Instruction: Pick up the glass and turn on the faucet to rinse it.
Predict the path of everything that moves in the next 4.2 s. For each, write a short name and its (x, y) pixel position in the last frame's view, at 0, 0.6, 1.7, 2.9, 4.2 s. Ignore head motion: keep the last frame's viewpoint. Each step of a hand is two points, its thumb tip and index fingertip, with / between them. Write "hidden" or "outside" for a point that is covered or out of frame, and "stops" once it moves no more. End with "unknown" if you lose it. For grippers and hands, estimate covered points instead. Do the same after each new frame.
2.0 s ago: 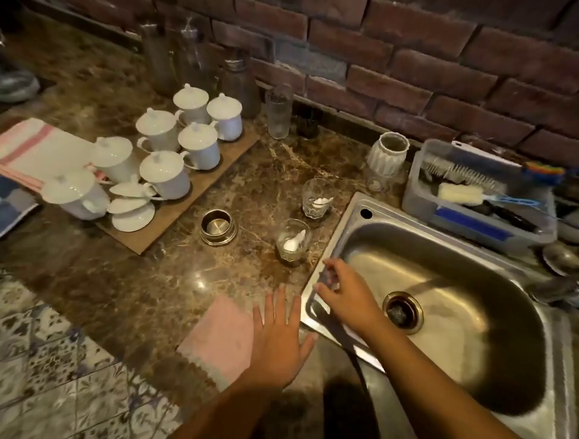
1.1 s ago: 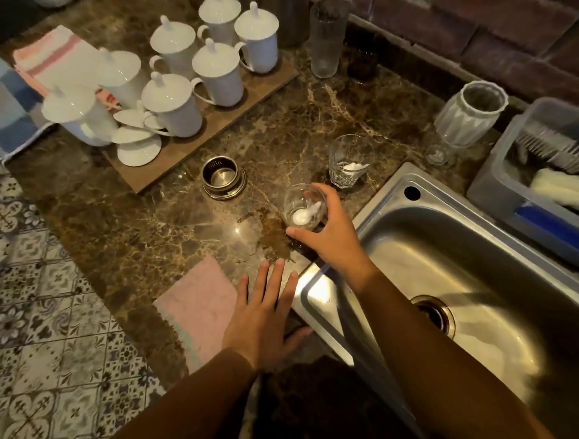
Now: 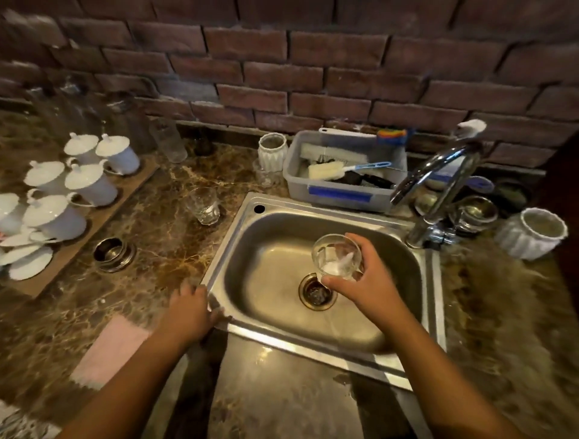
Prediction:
small clear drinking glass: (337, 259) (391, 246) (374, 222) (365, 237) (355, 250)
chrome faucet handle: (446, 237) (446, 237) (456, 223) (444, 228) (449, 220)
left hand: (225, 306)/(208, 287) (396, 260)/(386, 225) (382, 243)/(370, 214) (375, 252)/(360, 226) (349, 224)/(358, 233)
right hand: (321, 282)/(342, 235) (370, 271)/(391, 229) (458, 212)/(457, 213) (465, 213)/(446, 219) (351, 234)/(350, 226)

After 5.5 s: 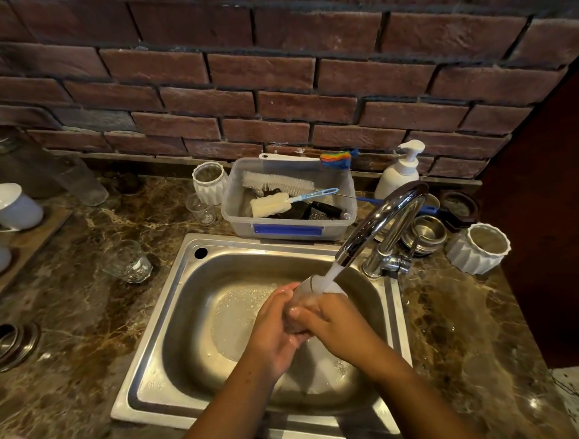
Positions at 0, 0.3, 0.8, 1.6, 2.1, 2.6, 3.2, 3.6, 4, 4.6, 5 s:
small clear drinking glass: (308, 303) (309, 317) (299, 305) (306, 305) (311, 308) (311, 308) (310, 306) (303, 316) (302, 326) (300, 317) (298, 318)
left hand: (292, 291)/(305, 288) (309, 298)/(320, 313) (289, 294)/(314, 301) (294, 290)/(315, 297) (294, 298)/(315, 303) (296, 296)/(315, 302) (295, 295)/(314, 301) (287, 299)/(303, 314) (282, 304)/(316, 336) (284, 298)/(314, 309) (285, 294)/(298, 292)
right hand: (291, 308)/(285, 320) (292, 332)/(295, 340) (281, 324)/(283, 320) (292, 335)/(313, 273) (301, 329)/(326, 266) (299, 337)/(325, 263) (299, 338)/(317, 272) (303, 325)/(306, 295) (311, 309)/(302, 306) (301, 285)/(299, 294) (299, 286)/(296, 305)

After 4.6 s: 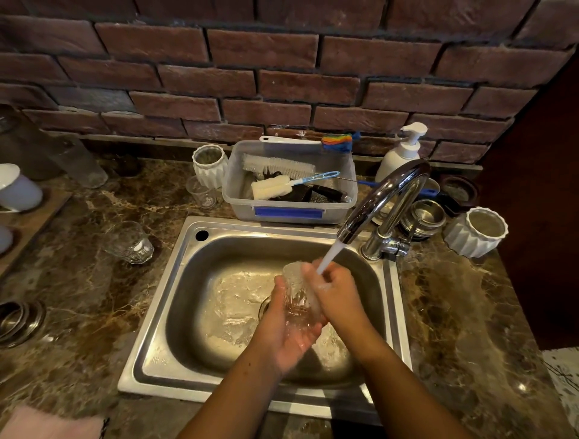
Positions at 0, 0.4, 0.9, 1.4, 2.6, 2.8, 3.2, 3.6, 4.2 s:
small clear drinking glass: (301, 295) (299, 296) (302, 287) (304, 290) (304, 289) (306, 287) (315, 280) (306, 282) (308, 289)
left hand: (286, 277)/(315, 288) (286, 272)/(299, 272) (294, 274)/(299, 270) (287, 273)/(311, 283) (292, 272)/(312, 280) (302, 272)/(320, 273) (307, 270)/(321, 275) (299, 273)/(315, 280) (281, 268)/(306, 277)
right hand: (302, 264)/(300, 272) (300, 264)/(297, 283) (305, 267)/(303, 287) (306, 268)/(308, 288) (286, 297)/(292, 294) (287, 301)/(295, 262) (295, 303)/(318, 252) (285, 302)/(309, 250) (285, 310)/(322, 259)

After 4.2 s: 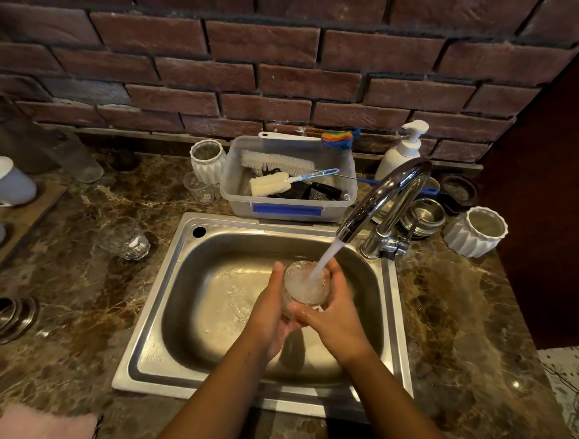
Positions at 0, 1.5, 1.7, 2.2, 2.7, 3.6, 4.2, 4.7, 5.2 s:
small clear drinking glass: (306, 288) (303, 325) (302, 319) (300, 295) (316, 349) (329, 343) (340, 335) (428, 316) (457, 280)
left hand: (279, 267)/(304, 275) (281, 283)/(312, 297) (278, 278)/(312, 294) (293, 286)/(322, 293) (289, 313)/(331, 322) (318, 375)/(307, 373) (331, 400)/(308, 375) (335, 399)/(307, 383) (336, 405)/(306, 387)
right hand: (282, 309)/(321, 257) (300, 290)/(293, 302) (293, 293)/(302, 285) (279, 303)/(319, 257) (294, 324)/(313, 299) (323, 319)/(325, 322) (346, 312)/(331, 310) (410, 311)/(399, 272) (442, 289)/(435, 250)

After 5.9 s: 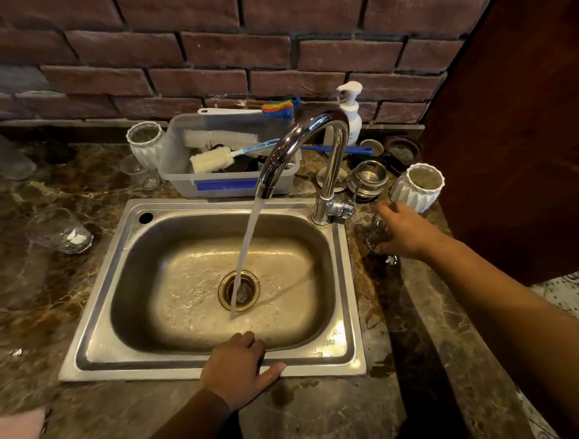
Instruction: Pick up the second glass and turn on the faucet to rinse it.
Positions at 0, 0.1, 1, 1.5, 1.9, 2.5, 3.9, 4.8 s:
small clear drinking glass: (61, 231) (61, 231) (61, 231) (59, 230) (63, 231) (132, 257) (249, 257) (244, 268)
left hand: (285, 361)/(261, 354) (285, 360)/(262, 356) (152, 374)/(149, 346) (157, 368)/(152, 359) (165, 373)/(156, 354) (153, 370)/(153, 351) (218, 233)/(250, 246) (224, 232)/(253, 256)
right hand: (376, 250)/(374, 207) (371, 254)/(373, 207) (122, 301)/(131, 277) (44, 253)/(44, 193) (44, 250)/(45, 193) (106, 290)/(117, 210) (224, 265)/(252, 221) (220, 262)/(229, 266)

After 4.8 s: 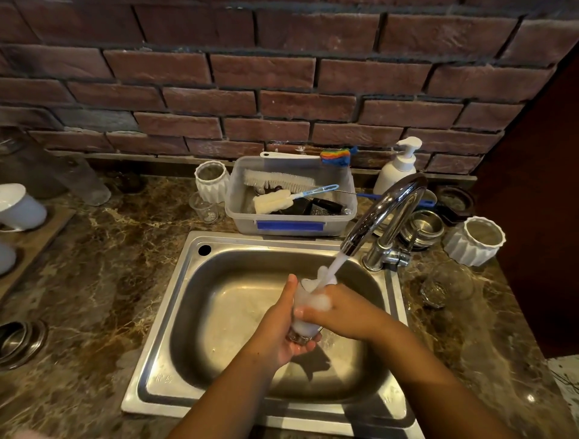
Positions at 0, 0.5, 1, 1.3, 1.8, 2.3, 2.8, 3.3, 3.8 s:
small clear drinking glass: (307, 313) (312, 299) (313, 294) (306, 298) (305, 295) (308, 295) (312, 288) stops
left hand: (293, 277)/(315, 301) (300, 275)/(314, 282) (301, 277)/(313, 283) (294, 280)/(308, 292) (290, 282)/(304, 285) (295, 283)/(307, 285) (294, 276)/(305, 275) (297, 271)/(304, 273) (302, 274)/(310, 277)
right hand: (294, 309)/(297, 312) (302, 277)/(304, 300) (306, 290)/(298, 306) (292, 307)/(286, 313) (293, 297)/(285, 312) (297, 293)/(290, 310) (298, 291)/(294, 303) (296, 299)/(292, 299) (299, 307)/(298, 301)

